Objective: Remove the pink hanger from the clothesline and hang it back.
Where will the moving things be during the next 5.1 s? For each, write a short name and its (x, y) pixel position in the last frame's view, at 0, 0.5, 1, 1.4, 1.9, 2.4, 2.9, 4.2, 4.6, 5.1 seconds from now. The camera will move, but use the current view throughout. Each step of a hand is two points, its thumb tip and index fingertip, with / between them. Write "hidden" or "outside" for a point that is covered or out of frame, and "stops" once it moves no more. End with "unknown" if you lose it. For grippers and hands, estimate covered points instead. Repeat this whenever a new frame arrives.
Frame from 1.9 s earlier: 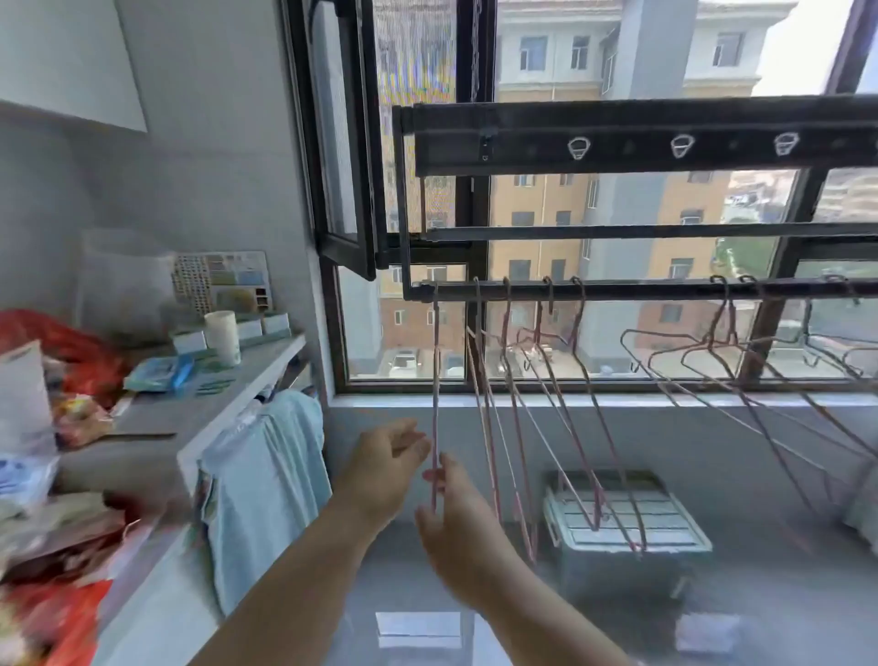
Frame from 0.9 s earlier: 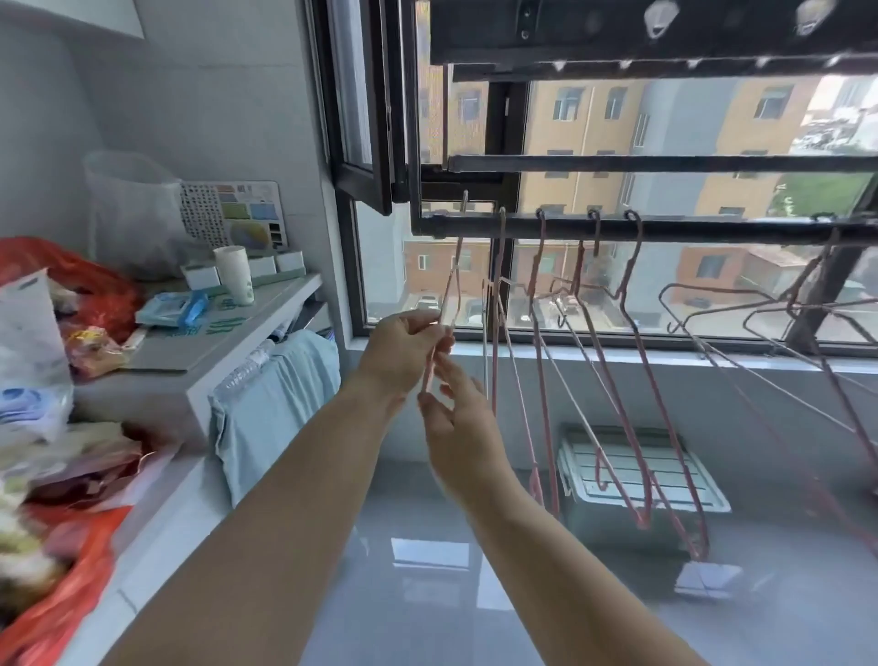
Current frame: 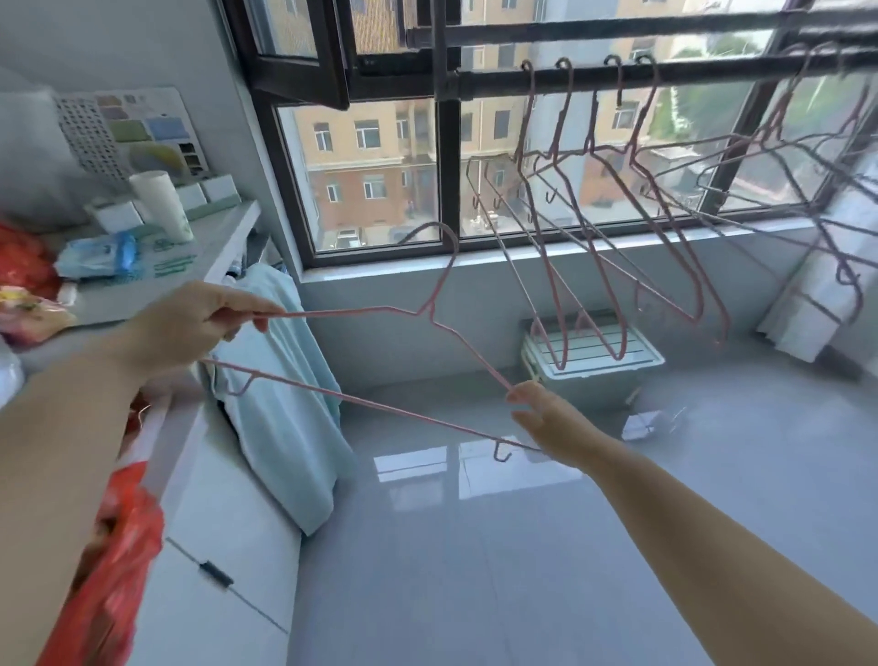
pink wire hanger: (405, 357) (459, 316) (490, 204) (488, 242) (495, 236) stops
pink wire hanger: (615, 227) (615, 227) (615, 227) (615, 227) (615, 227) (615, 227) (615, 227) (603, 179) (588, 268) (607, 407)
left hand: (237, 319)/(285, 315) (409, 343)/(402, 315) (512, 214)/(504, 204) (502, 241)/(485, 221) (543, 231)/(525, 220) (536, 240)/(539, 223) (574, 235)/(554, 186) (662, 172)/(656, 184) (628, 234)/(641, 242) (572, 385)/(523, 348)
right hand: (513, 413)/(506, 403) (528, 424)/(492, 395) (510, 269)/(491, 226) (525, 271)/(506, 244) (535, 325)/(525, 289) (531, 321)/(523, 281) (619, 302)/(626, 251) (665, 202)/(662, 222) (639, 252)/(634, 276) (766, 390)/(736, 402)

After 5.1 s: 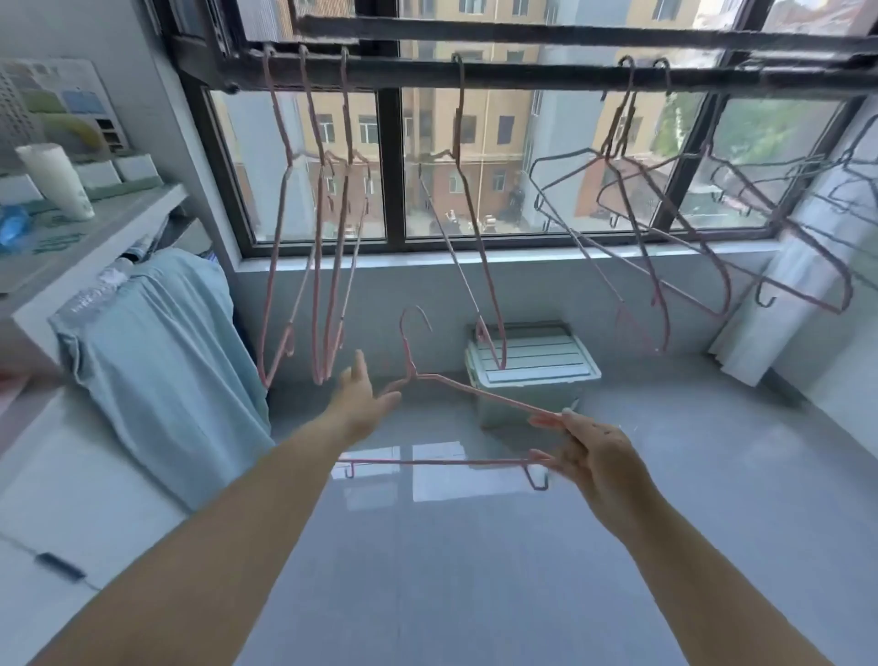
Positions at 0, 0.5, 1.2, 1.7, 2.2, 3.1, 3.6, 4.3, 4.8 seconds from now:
pink wire hanger: (428, 419) (420, 449) (406, 374) (419, 283) (414, 208) (414, 244) stops
pink wire hanger: (466, 240) (466, 240) (466, 240) (466, 240) (466, 240) (456, 228) (477, 226) (473, 237) (473, 237)
pink wire hanger: (610, 227) (610, 227) (610, 227) (610, 227) (610, 227) (610, 227) (610, 227) (565, 220) (508, 215)
left hand: (396, 394)/(359, 352) (350, 459)/(363, 469) (405, 388)/(422, 371) (425, 308)/(427, 276) (420, 235)/(414, 207) (464, 249)/(458, 240) (489, 250)/(487, 221) (577, 243)/(563, 234) (528, 250)/(536, 224)
right hand: (562, 412)/(530, 422) (561, 472)/(560, 430) (384, 509)/(378, 474) (420, 402)/(405, 365) (422, 320)/(409, 284) (463, 316)/(456, 277) (484, 304)/(475, 268) (595, 259)/(574, 251) (535, 268)/(520, 250)

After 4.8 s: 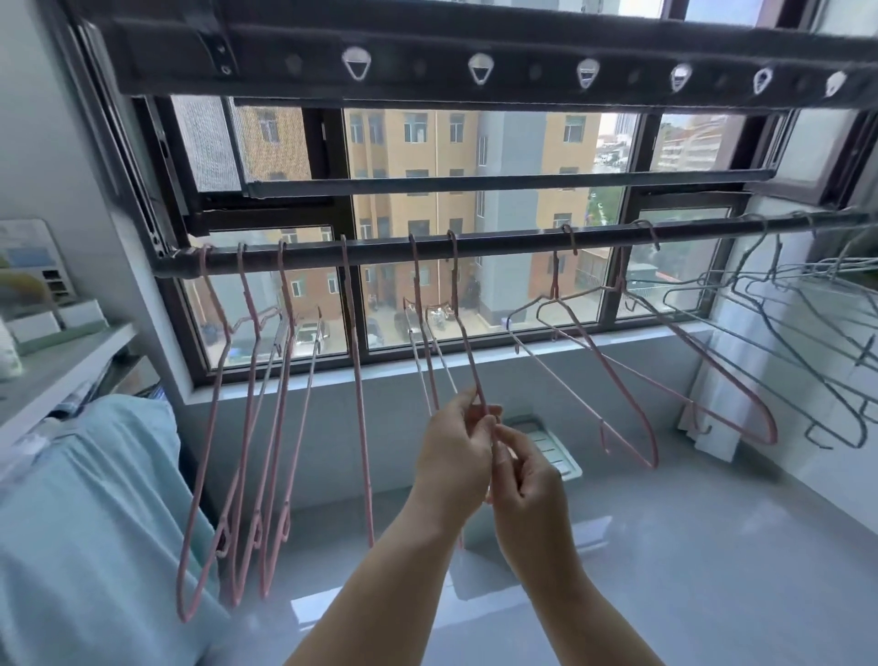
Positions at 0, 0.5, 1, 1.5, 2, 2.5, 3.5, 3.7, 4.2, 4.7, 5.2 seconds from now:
pink wire hanger: (461, 371) (468, 400) stops
pink wire hanger: (583, 371) (583, 371) (602, 358) (592, 329) (571, 432) (553, 520) (577, 413) (571, 350) (532, 374) (536, 393) (536, 393)
pink wire hanger: (672, 357) (672, 357) (672, 357) (672, 357) (672, 357) (672, 357) (672, 357) (672, 357) (672, 357) (672, 357) (668, 316)
left hand: (486, 415)/(490, 385) (567, 410)/(551, 348) (658, 370)/(657, 363) (650, 316)/(635, 321) (517, 450)/(478, 413) (480, 518)/(497, 525) (585, 416)/(600, 393) (588, 362)/(578, 326) (538, 373)/(529, 351) (693, 359)/(656, 332) (712, 334)/(663, 315)
right hand: (495, 439)/(477, 421) (631, 425)/(642, 392) (695, 441)/(653, 427) (680, 363)/(656, 348) (668, 411)/(656, 419) (717, 461)/(706, 471) (628, 579)/(618, 507) (624, 514)/(621, 445) (580, 492)/(562, 432) (752, 404)/(749, 372) (732, 334)/(707, 335)

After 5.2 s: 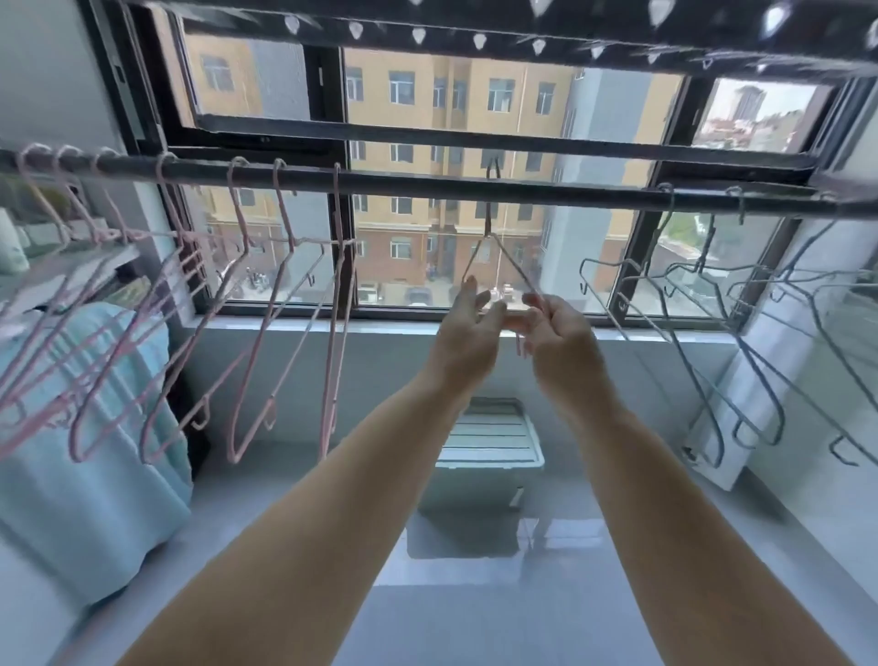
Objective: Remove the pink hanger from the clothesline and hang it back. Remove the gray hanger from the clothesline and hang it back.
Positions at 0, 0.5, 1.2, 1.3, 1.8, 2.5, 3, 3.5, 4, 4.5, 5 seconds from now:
pink wire hanger: (499, 282) (441, 445) (419, 438) (427, 439) (409, 302) (397, 329) (406, 337) stops
gray wire hanger: (658, 343) (658, 343) (658, 343) (658, 343) (658, 343) (658, 343) (658, 343) (633, 336) (497, 333) (474, 334) (474, 334)
left hand: (504, 300)/(480, 277) (379, 444)/(346, 394) (404, 468)/(424, 470) (412, 464)/(436, 454) (410, 323)/(423, 314) (406, 338)/(398, 318) (667, 360)/(635, 332) (642, 379)/(648, 365) (515, 374)/(518, 360) (508, 374)/(474, 344) (769, 389)/(745, 369)
right hand: (531, 305)/(508, 303) (611, 454)/(584, 465) (379, 602)/(400, 534) (364, 595)/(387, 513) (373, 450)/(388, 372) (384, 432)/(406, 384) (691, 432)/(709, 391) (626, 439)/(616, 399) (505, 443)/(497, 389) (535, 443)/(539, 377) (764, 410)/(734, 408)

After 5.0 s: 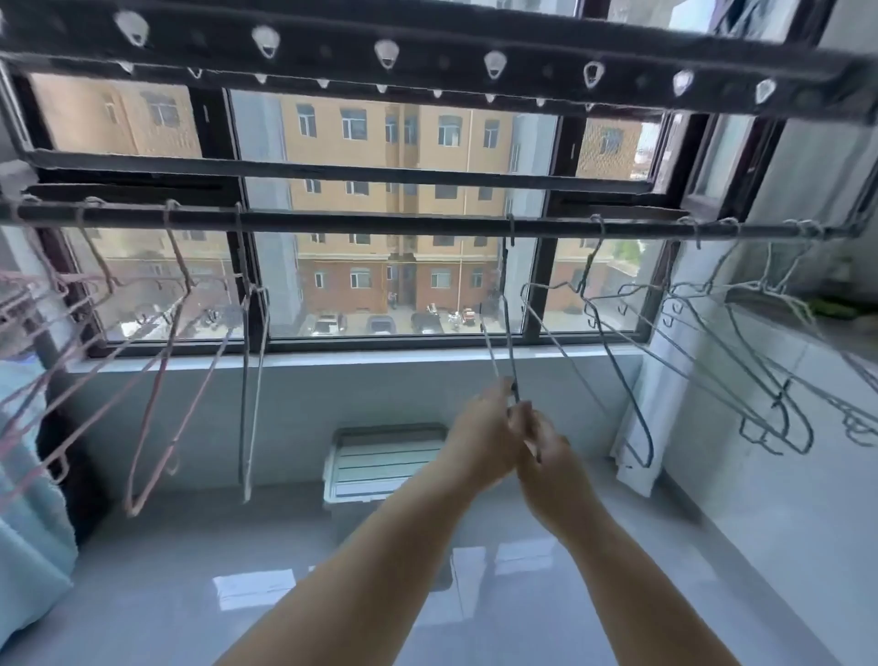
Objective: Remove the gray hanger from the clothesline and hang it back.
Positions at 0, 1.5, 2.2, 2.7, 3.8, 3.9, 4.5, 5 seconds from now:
gray wire hanger: (502, 350) (342, 468) (358, 468) (350, 428) (298, 333) (297, 338) (313, 370) (313, 370)
left hand: (521, 400)/(515, 382) (308, 496)/(328, 498) (330, 497)/(353, 493) (327, 459)/(355, 443) (289, 350)/(309, 334) (287, 354)/(308, 342) (324, 367)/(298, 336) (659, 478)/(635, 435)
right hand: (512, 421)/(497, 421) (426, 546)/(426, 485) outside/(274, 614) (248, 651)/(276, 554) (254, 435)/(264, 375) (251, 439)/(260, 382) (516, 449)/(510, 414) (646, 454)/(641, 422)

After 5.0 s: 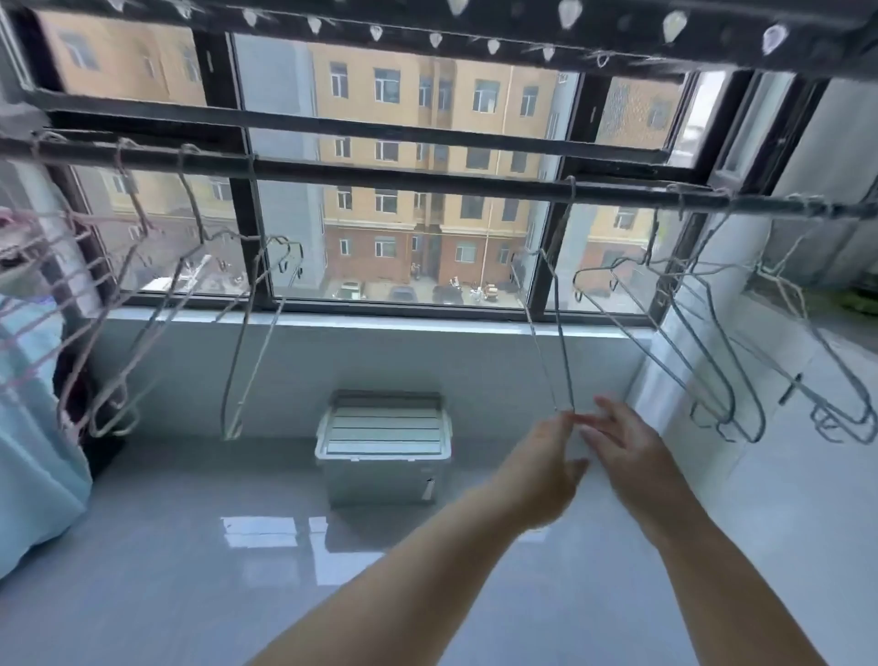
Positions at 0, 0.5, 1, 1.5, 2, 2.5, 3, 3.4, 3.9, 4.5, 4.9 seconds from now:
gray wire hanger: (551, 323) (553, 330) (545, 324) (496, 302) (411, 303) (330, 309) (308, 321) stops
gray wire hanger: (658, 330) (658, 330) (658, 330) (658, 330) (658, 330) (658, 330) (658, 330) (658, 330) (655, 278) (545, 328) (470, 409)
left hand: (585, 453)/(574, 409) (577, 436)/(576, 392) (551, 420)/(551, 386) (498, 410)/(497, 374) (387, 412)/(395, 377) (301, 431)/(306, 389) (337, 400)/(317, 336) (641, 379)/(632, 344) (663, 329)/(670, 308) (543, 351)/(517, 317) (373, 409)/(379, 407)
right hand: (579, 429)/(583, 397) (566, 405)/(557, 378) (544, 402)/(539, 372) (489, 395)/(485, 364) (382, 396)/(379, 363) (294, 406)/(296, 371) (422, 394)/(434, 348) (706, 402)/(727, 366) (665, 332)/(653, 316) (644, 356)/(617, 353) (622, 392)/(600, 391)

